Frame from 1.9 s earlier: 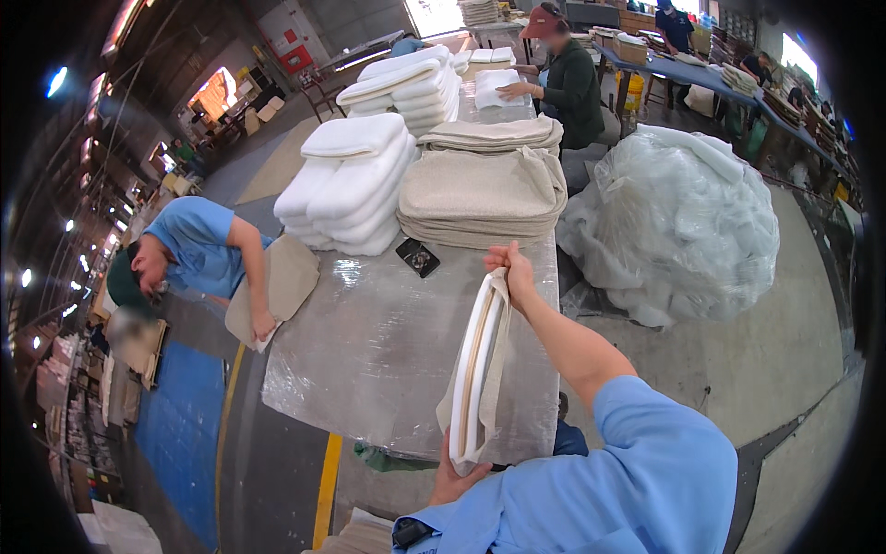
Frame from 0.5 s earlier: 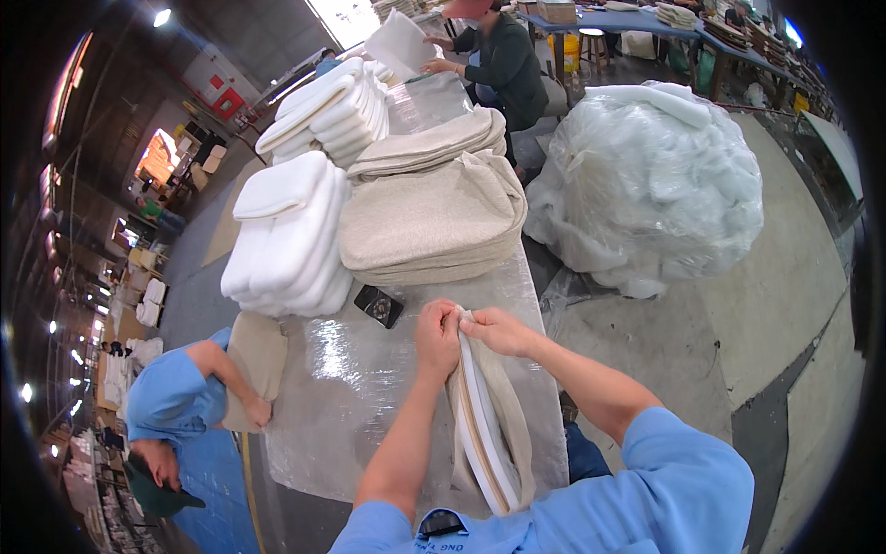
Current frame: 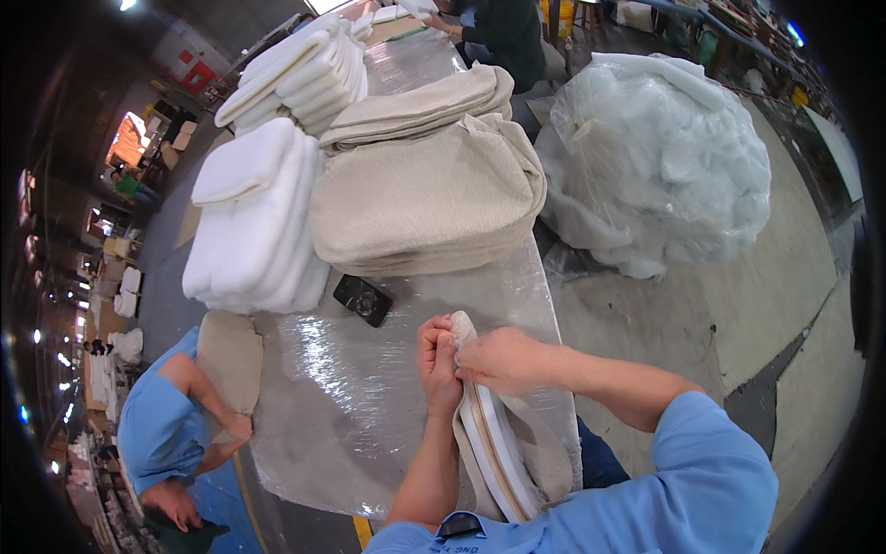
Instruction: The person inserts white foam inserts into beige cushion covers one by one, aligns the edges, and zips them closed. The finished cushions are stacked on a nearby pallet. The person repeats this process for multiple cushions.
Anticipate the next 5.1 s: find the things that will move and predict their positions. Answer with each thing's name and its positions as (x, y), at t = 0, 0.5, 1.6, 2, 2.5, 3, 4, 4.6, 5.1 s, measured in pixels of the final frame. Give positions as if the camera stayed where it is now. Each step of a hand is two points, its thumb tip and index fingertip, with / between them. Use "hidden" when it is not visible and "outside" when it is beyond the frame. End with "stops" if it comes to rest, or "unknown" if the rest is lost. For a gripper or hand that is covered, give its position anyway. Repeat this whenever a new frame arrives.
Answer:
beige cushion cover with white foam insert: (498, 436) (483, 427) (476, 415) (476, 405) (476, 420) (457, 396) (453, 414) (439, 402) (473, 434)
left hand: (445, 334)/(452, 337) (434, 349)/(440, 351) (423, 278)/(439, 279) (433, 316)/(446, 301) (439, 329)/(451, 331) (411, 377)/(432, 384) (436, 434)/(447, 431) (431, 415)/(440, 414) (420, 360)/(431, 360)
right hand: (462, 376)/(477, 371) (476, 301)/(450, 318) (412, 298)/(423, 244) (467, 312)/(459, 282) (441, 361)/(459, 363) (462, 309)/(442, 327) (452, 339)/(419, 373) (423, 324)/(407, 349) (418, 338)/(399, 323)

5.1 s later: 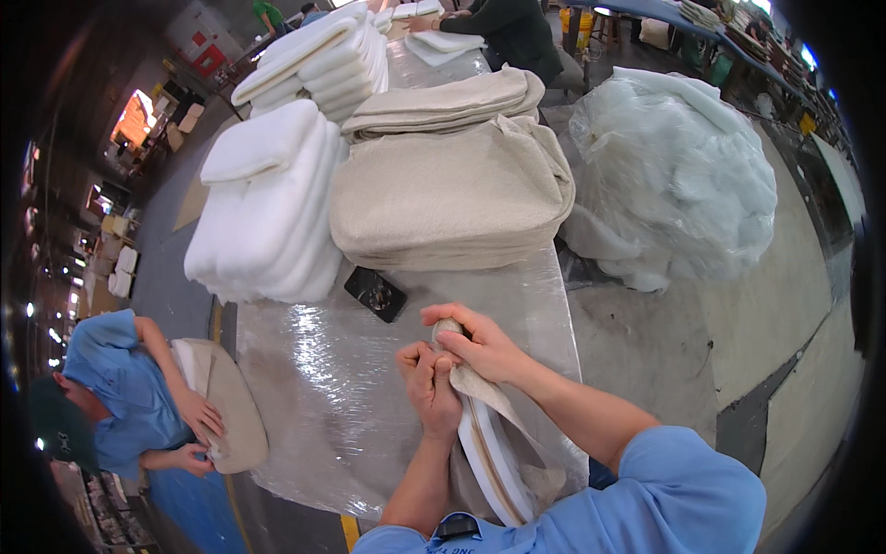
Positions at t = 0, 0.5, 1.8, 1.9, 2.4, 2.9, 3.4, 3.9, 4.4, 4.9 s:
beige cushion cover with white foam insert: (496, 436) (485, 432) (471, 475) (483, 460) (513, 441) (524, 440) (507, 465) (529, 445) (531, 426) (508, 415)
left hand: (447, 358)/(456, 359) (425, 479)/(429, 465) (330, 437)/(354, 419) (361, 392)/(392, 381) (415, 354)/(443, 345) (416, 370)/(437, 341) (421, 387)/(420, 385) (426, 380)/(436, 371) (477, 355)/(507, 351) (435, 302)/(467, 330)
right hand: (444, 335)/(424, 318) (442, 303)/(430, 305) (567, 472)/(565, 471) (557, 480)/(557, 487) (528, 404)/(511, 399) (461, 355)/(453, 328) (437, 378)/(420, 365) (472, 353)/(469, 358) (514, 372)/(509, 375) (485, 354)/(481, 358)

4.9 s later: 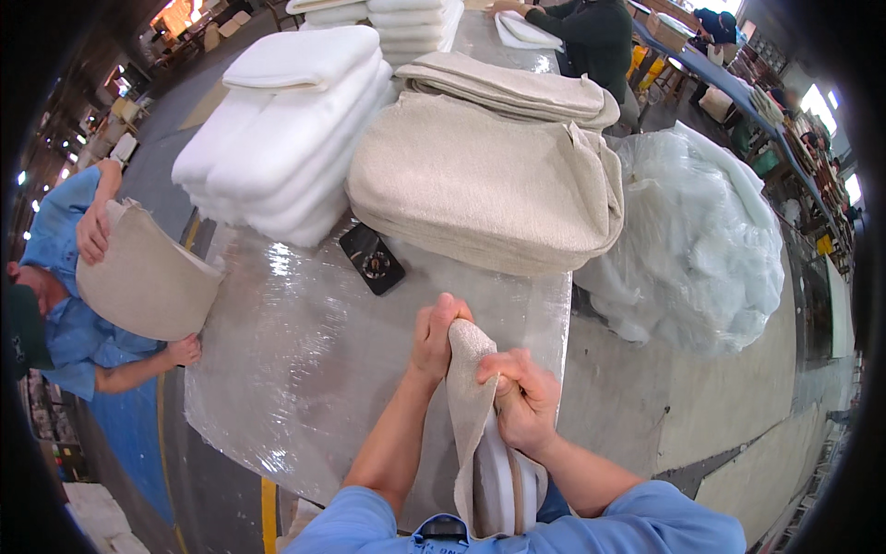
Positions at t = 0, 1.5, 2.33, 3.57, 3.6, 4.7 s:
beige cushion cover with white foam insert: (493, 443) (490, 445) (476, 413) (495, 437) (495, 436) (511, 432)
left hand: (445, 296)/(467, 335) (445, 354)/(445, 336) (416, 255)/(421, 237) (450, 351)/(446, 325) (451, 351)/(447, 326) (490, 378)/(475, 372)
right hand: (492, 375)/(483, 375) (468, 343)/(463, 344) (463, 225)/(417, 228) (462, 343)/(463, 336) (462, 342)/(464, 336) (476, 367)/(484, 367)

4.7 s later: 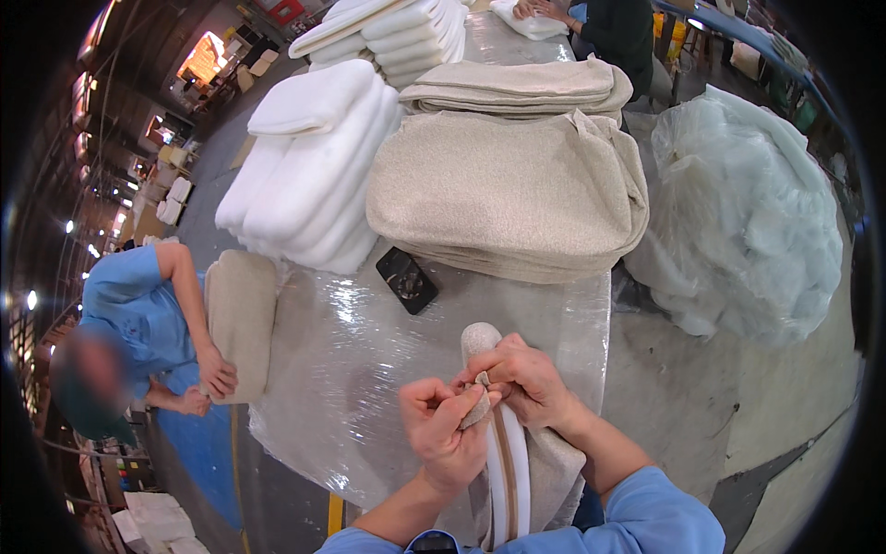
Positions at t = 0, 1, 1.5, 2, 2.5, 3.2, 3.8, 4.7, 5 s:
beige cushion cover with white foam insert: (515, 454) (449, 465) (489, 474) (493, 484) (533, 475) (546, 483) (557, 490) (545, 494) (559, 453)
left hand: (495, 399)/(479, 393) (346, 360)/(371, 359) (354, 507)/(356, 487) (391, 538)/(397, 505) (538, 474)/(547, 432) (600, 377)/(611, 367) (590, 374)/(587, 381) (570, 375)/(570, 379) (474, 386)/(483, 381)
right hand: (484, 387)/(491, 387) (560, 401)/(534, 389) (621, 417)/(594, 404) (615, 389)/(595, 390) (609, 320)/(569, 339) (621, 323)/(578, 325) (601, 307)/(571, 310) (580, 407)/(579, 406) (618, 321)/(599, 330)

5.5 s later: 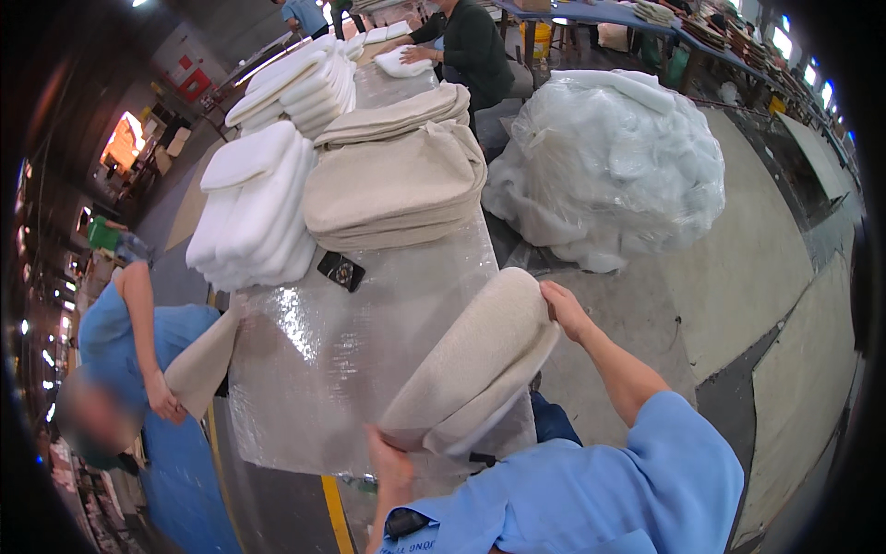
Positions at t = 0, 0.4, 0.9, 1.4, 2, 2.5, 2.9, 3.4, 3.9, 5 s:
beige cushion cover with white foam insert: (473, 363) (450, 390) (479, 433) (492, 439) (476, 419) (494, 435) (495, 450) (500, 449) (482, 446) (460, 404)
left hand: (368, 422)/(386, 412) (347, 419)/(364, 414) (411, 479)/(405, 474) (410, 455)/(416, 467) (382, 437)/(392, 440) (446, 421)/(424, 408) (461, 416)/(456, 415) (449, 398)/(445, 404) (422, 421)/(419, 409) (336, 438)/(353, 422)
right hand: (540, 280)/(529, 292) (531, 295)/(513, 317) (536, 381)/(546, 364) (521, 372)/(545, 367) (529, 364)/(536, 376) (502, 382)/(496, 369) (482, 396)/(481, 394) (469, 387)/(475, 386) (471, 402)/(464, 386) (559, 312)/(541, 322)

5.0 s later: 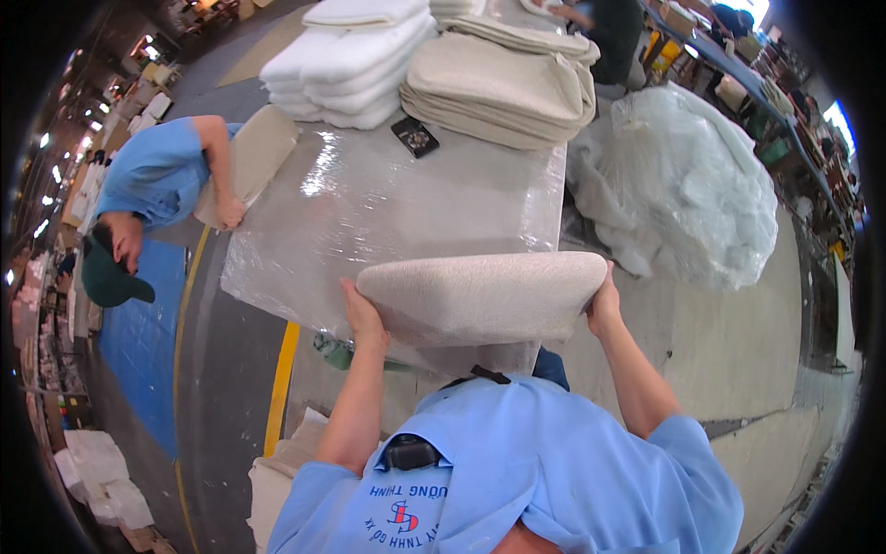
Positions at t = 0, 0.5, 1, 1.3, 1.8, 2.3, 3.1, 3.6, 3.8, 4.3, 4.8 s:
beige cushion cover with white foam insert: (480, 296) (473, 332) (470, 328) (470, 388) outside outside outside outside outside outside outside
left hand: (340, 279)/(361, 274) (376, 356)/(374, 337) (433, 408)/(397, 387) (438, 461)/(418, 452) outside outside outside outside outside outside (407, 462)/(379, 453)
right hand: (605, 258)/(581, 262) (580, 268)/(567, 256) (561, 260)/(547, 232) (501, 281)/(478, 262) (405, 511)/(402, 503) (413, 488)/(419, 483) (449, 454)/(453, 444) (483, 451)/(486, 442) (468, 463)/(471, 454) (470, 446)/(474, 433) (567, 401)/(571, 401)

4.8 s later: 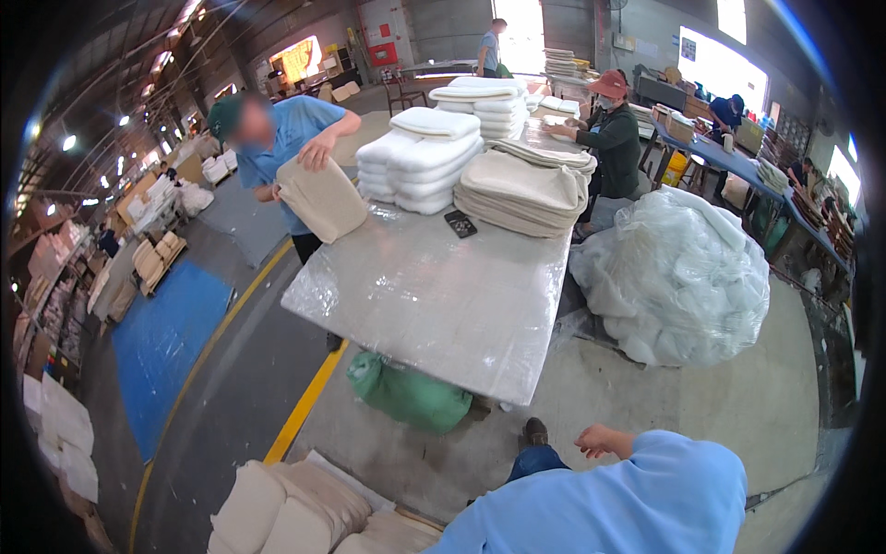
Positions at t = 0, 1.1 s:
left hand: (412, 464)/(388, 452) (452, 344)/(437, 351)
right hand: (568, 443)/(572, 447) (464, 124)/(466, 132)

